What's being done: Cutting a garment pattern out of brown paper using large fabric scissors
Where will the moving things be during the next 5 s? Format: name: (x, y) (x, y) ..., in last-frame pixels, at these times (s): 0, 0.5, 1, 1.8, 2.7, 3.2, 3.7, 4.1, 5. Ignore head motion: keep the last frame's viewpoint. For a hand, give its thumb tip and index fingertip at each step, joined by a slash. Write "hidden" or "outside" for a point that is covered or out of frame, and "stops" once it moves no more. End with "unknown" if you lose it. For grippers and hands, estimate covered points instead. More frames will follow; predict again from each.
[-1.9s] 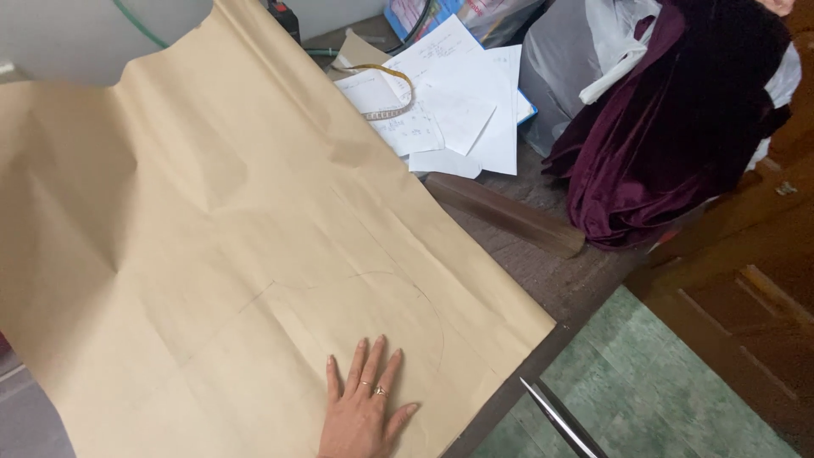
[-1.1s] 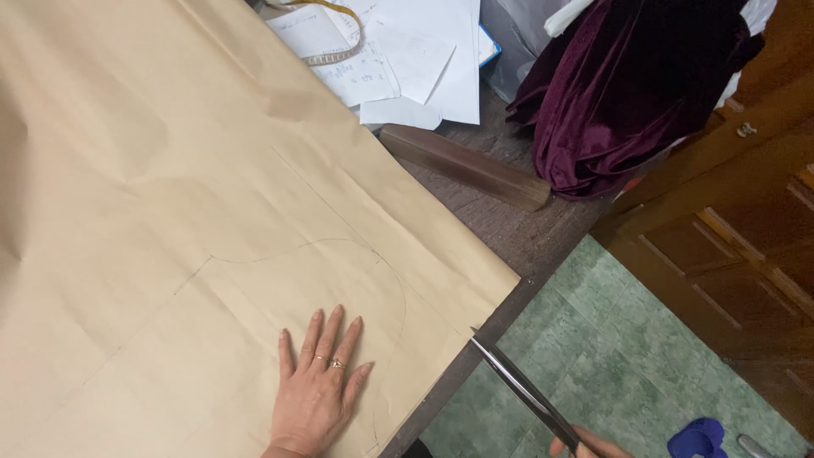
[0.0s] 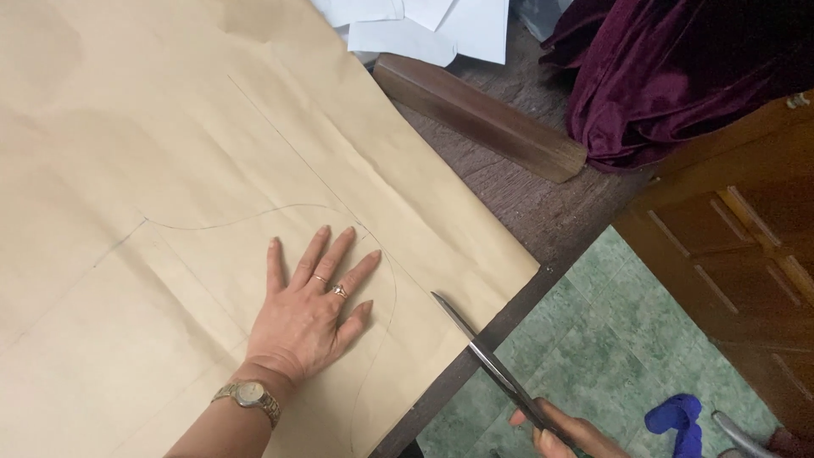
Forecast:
large green-handled fabric scissors: (511, 384) (510, 383) (523, 400) (533, 406) (534, 401) (544, 406) (538, 404) (539, 405) (510, 375)
right hand: (531, 428)/(510, 423) (538, 419)/(512, 427) (534, 436)/(513, 424) (544, 433)/(507, 417) (541, 429)/(517, 427) (551, 425)/(517, 432) (539, 430)/(521, 438) (534, 427)/(538, 450) (505, 397)/(510, 421)

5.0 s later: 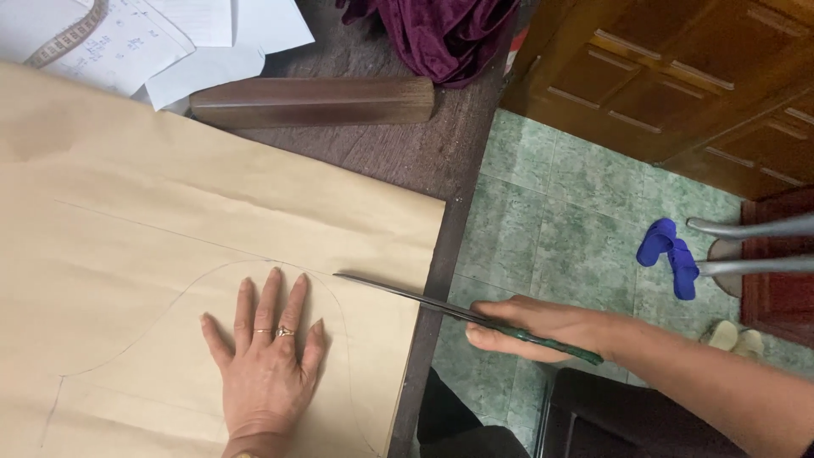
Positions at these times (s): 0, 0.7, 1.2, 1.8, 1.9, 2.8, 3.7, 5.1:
large green-handled fabric scissors: (468, 314) (466, 313) (439, 308) (428, 302) (425, 301) (421, 302) (411, 286) (413, 288)
left hand: (320, 330)/(301, 279) (319, 329)/(301, 279) (318, 328)/(293, 278) (317, 325)/(281, 279) (316, 326)/(279, 279) (317, 323)/(279, 278) (310, 322)/(268, 285) (280, 330)/(257, 283)
right hand: (470, 336)/(488, 350) (462, 333)/(491, 344) (429, 328)/(457, 339) (411, 318)/(414, 309) (404, 318)/(413, 328) (401, 318)/(440, 326) (381, 303)/(384, 304) (397, 302)/(393, 276)

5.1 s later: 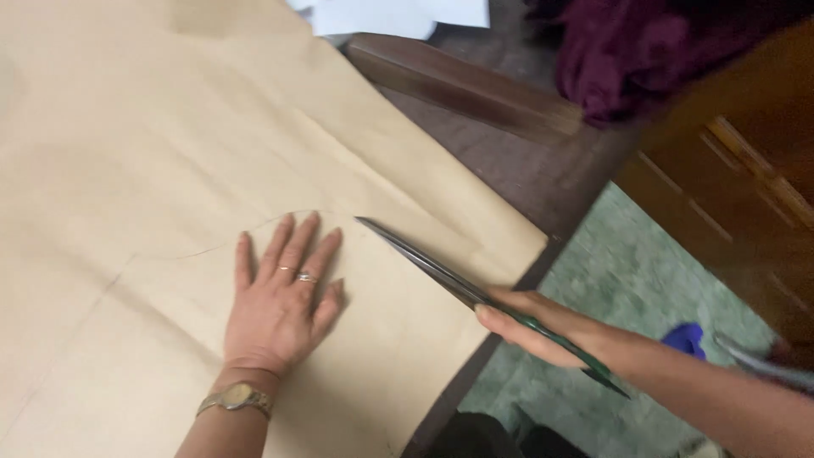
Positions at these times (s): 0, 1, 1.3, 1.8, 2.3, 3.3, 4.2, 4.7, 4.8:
large green-handled fabric scissors: (488, 302) (494, 306) (496, 304) (501, 300) (497, 290) (492, 274) (485, 266) (484, 262) (481, 260)
right hand: (479, 312)/(462, 279) (482, 310)/(483, 284) (481, 307)/(479, 283) (478, 305)/(501, 307) (474, 297)/(465, 301) (473, 288)/(504, 305) (465, 281)/(456, 284) (465, 279)/(488, 296) (463, 276)/(484, 296)

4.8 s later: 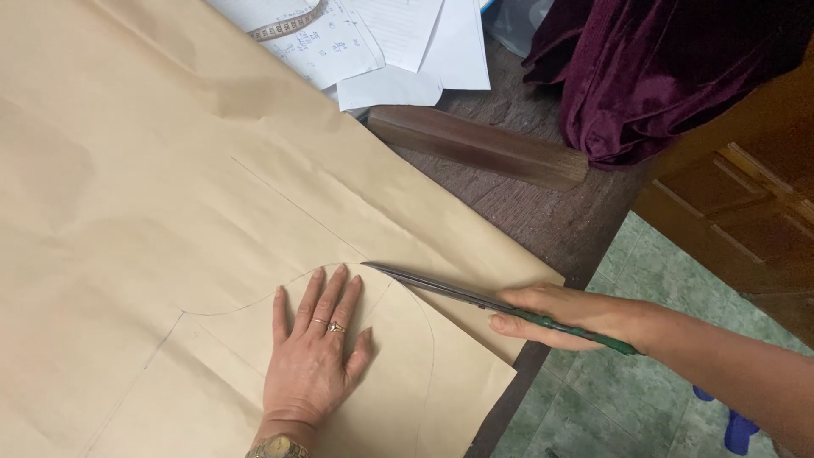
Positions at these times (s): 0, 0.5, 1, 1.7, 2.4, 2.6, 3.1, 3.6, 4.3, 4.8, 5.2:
large green-handled fabric scissors: (504, 307) (500, 301) (493, 291) (492, 279) (486, 272) (486, 272) (487, 269) (483, 264) (481, 258) stops
left hand: (367, 331)/(357, 279) (367, 332)/(355, 279) (367, 333)/(348, 285) (365, 332)/(347, 292) (366, 333)/(346, 295) (363, 332)/(346, 294) (361, 352)/(347, 305) stops
right hand: (488, 324)/(509, 342) (484, 318)/(523, 317) (478, 308)/(511, 310) (485, 298)/(519, 295) (480, 290)/(510, 289) (480, 291)/(508, 291) (480, 286)/(509, 287) (480, 280)/(506, 284) (480, 275)/(506, 278) (478, 270)/(503, 273) (476, 268)/(507, 265)

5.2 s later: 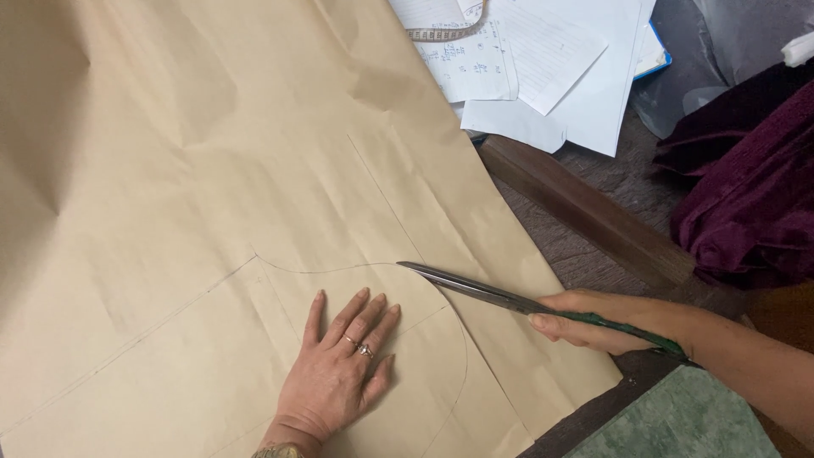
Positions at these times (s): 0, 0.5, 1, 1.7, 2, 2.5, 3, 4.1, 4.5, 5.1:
large green-handled fabric scissors: (544, 310) (547, 304) (535, 290) (535, 277) (528, 268) (522, 261) (522, 256) (504, 249) (494, 246) (491, 246)
left hand: (391, 359)/(398, 308) (392, 358)/(398, 309) (392, 358)/(398, 308) (393, 357)/(400, 307) (393, 357)/(400, 307) (393, 358)/(399, 307) (394, 357)/(399, 306) (396, 358)/(393, 307) (394, 358)/(389, 306) (362, 339)/(361, 295)
right hand: (531, 323)/(564, 333) (537, 321)/(570, 328) (525, 309)/(553, 314) (530, 296)/(559, 294) (523, 288)/(554, 285) (522, 278)/(553, 283) (522, 276)/(552, 270) (505, 272)/(531, 265) (494, 270)/(520, 259) (492, 268)/(517, 261)

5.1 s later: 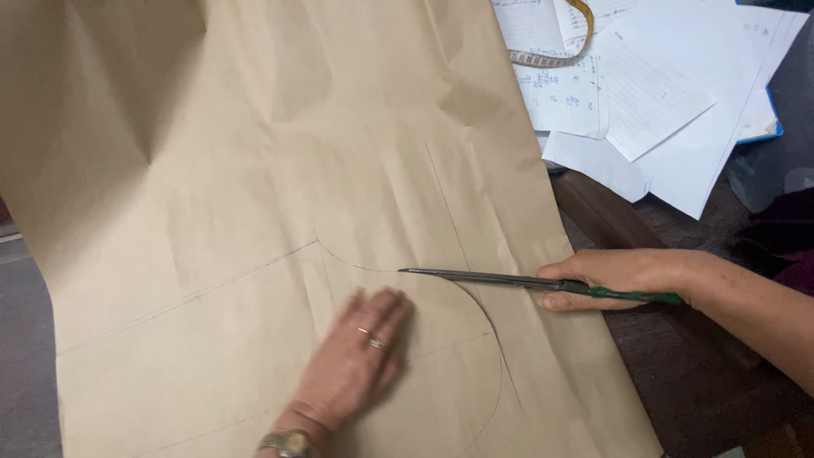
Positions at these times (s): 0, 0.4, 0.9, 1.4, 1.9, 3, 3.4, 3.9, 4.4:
large green-handled fabric scissors: (544, 284) (546, 283) (533, 280) (532, 282) (524, 283) (518, 285) (509, 291) (509, 292) (495, 296)
left hand: (397, 346)/(405, 303) (343, 330)/(340, 275) (342, 331)/(339, 277) (343, 331)/(340, 277) (343, 331)/(340, 277) (343, 332)/(340, 277) (343, 332)/(337, 276) stops
right hand: (541, 306)/(569, 305) (542, 307)/(570, 308) (531, 303)/(556, 302) (530, 303)/(559, 304) (522, 304)/(548, 307) (515, 306)/(540, 312) (506, 309)/(500, 325) (504, 310)/(523, 329) (488, 313)/(488, 339)

